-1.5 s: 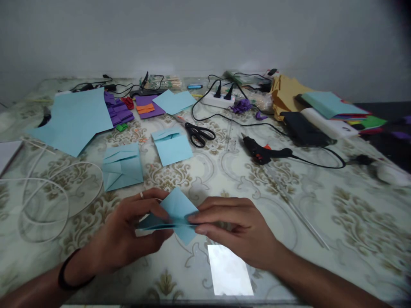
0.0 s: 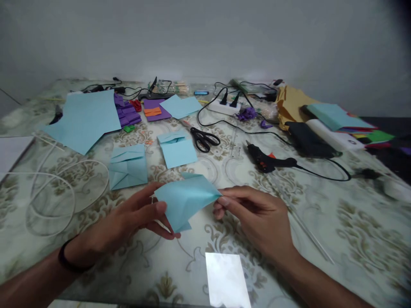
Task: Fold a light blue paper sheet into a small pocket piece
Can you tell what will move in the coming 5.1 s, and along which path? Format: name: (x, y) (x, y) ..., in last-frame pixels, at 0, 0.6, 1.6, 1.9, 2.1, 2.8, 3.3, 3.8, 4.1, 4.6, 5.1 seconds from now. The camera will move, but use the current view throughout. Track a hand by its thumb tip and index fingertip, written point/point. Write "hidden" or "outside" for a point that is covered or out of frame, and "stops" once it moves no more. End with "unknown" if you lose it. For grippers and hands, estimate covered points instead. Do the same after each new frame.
light blue folded paper: (185, 199) (182, 215) (189, 228) (189, 227) (190, 227) (188, 228) (188, 234) (186, 239) (189, 221) (188, 223) (188, 233)
left hand: (167, 199)/(175, 187) (162, 203)/(175, 202) (161, 213)/(169, 207) (162, 213)/(165, 211) (161, 214)/(164, 217) (177, 225)/(172, 236) (180, 237)/(192, 226) (175, 238)/(192, 234) (177, 218)/(178, 219) (174, 216)/(165, 237) (179, 229)/(180, 233)
right hand: (216, 197)/(215, 195) (203, 208)/(209, 203) (195, 224)/(204, 234) unknown

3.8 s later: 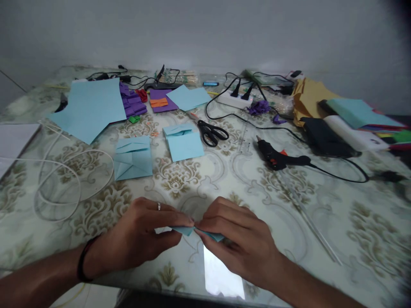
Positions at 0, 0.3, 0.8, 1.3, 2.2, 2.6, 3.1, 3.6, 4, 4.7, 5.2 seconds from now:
light blue folded paper: (191, 231) (195, 214) (194, 215) (193, 225) (192, 229) (195, 231) (192, 223) (189, 217) (187, 227) (190, 223) (197, 218)
left hand: (179, 229)/(197, 227) (183, 211)/(183, 212) (180, 209)/(170, 228) (185, 221)/(184, 225) (185, 227)/(191, 228) (182, 220)/(190, 223) (178, 220)/(186, 222) (181, 214)/(180, 217) (186, 229)/(193, 232) (173, 218)/(182, 220) (175, 221)/(192, 227)
right hand: (199, 228)/(197, 233) (204, 214)/(204, 220) (198, 214)/(199, 218) (198, 221)/(198, 229) (200, 227)/(195, 229) (203, 229)/(202, 229) (204, 226)/(204, 229) (198, 215)/(199, 220) (197, 229)/(195, 230) (217, 222)/(217, 231) (207, 222)/(203, 226)

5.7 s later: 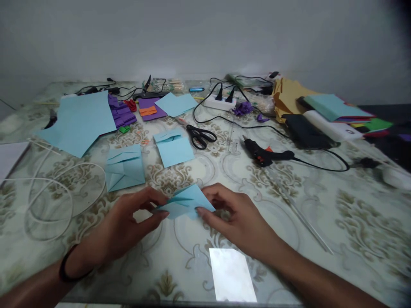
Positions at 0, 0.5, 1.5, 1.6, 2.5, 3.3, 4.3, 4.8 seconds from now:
light blue folded paper: (184, 203) (184, 207) (186, 228) (183, 237) (181, 229) (186, 241) (182, 228) (190, 238)
left hand: (164, 211)/(166, 205) (164, 211)/(170, 210) (168, 230)/(177, 214) (166, 231)/(178, 224) (166, 219)/(175, 226) (174, 227)/(183, 236) (166, 215)/(172, 225) (172, 216)/(173, 225)
right hand: (198, 208)/(198, 204) (200, 208)/(195, 190) (199, 215)/(201, 214) (199, 215)/(201, 219) (209, 235)/(187, 225) (188, 229)/(185, 235) (198, 219)/(194, 212) (185, 224)/(184, 224)

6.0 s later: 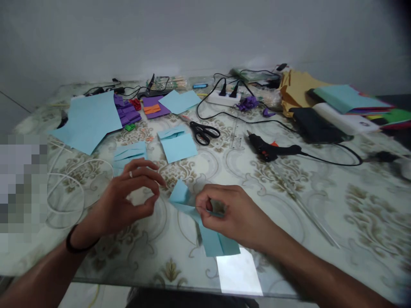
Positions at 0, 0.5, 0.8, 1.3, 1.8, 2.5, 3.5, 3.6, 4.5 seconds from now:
light blue folded paper: (196, 221) (194, 222) (189, 219) (175, 202) (178, 201) (186, 230) (176, 222) (178, 222) (185, 232)
left hand: (156, 190)/(157, 198) (174, 205)/(176, 207) (173, 200)/(172, 175) (165, 183)/(166, 185) (169, 193)/(171, 186) (175, 211)/(175, 211) (167, 200)/(163, 205) (169, 202)/(165, 207) unknown
right hand: (205, 212)/(203, 217) (194, 209)/(195, 214) (189, 204)/(193, 211) (189, 235)/(178, 199) (204, 201)/(191, 203) (185, 211)/(186, 216) (189, 211)/(192, 213) (188, 211)/(190, 213) (191, 222)/(191, 223)

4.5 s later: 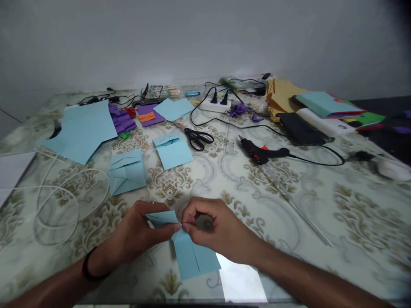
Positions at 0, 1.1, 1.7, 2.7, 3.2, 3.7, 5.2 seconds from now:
light blue folded paper: (184, 241) (172, 209) (184, 210) (186, 208) (184, 209) (183, 210) (169, 216)
right hand: (189, 230)/(190, 232) (185, 231)/(176, 205) (197, 195)/(189, 194) (194, 198)/(188, 195) (196, 212)/(186, 199) (191, 211)/(183, 198) (189, 207)/(180, 183)

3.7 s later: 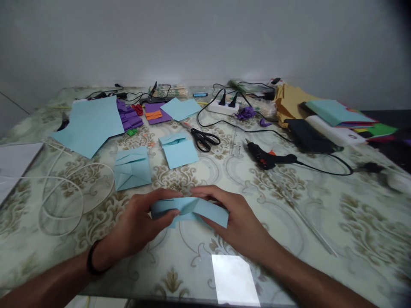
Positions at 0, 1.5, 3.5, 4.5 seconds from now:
light blue folded paper: (188, 209) (174, 214) (186, 221) (174, 211)
left hand: (177, 211)/(180, 198) (174, 203)/(168, 206) (187, 228)/(187, 202) (176, 199)/(173, 189)
right hand: (196, 211)/(190, 197) (195, 207)/(187, 181) (202, 215)/(202, 219) (180, 197)/(180, 199)

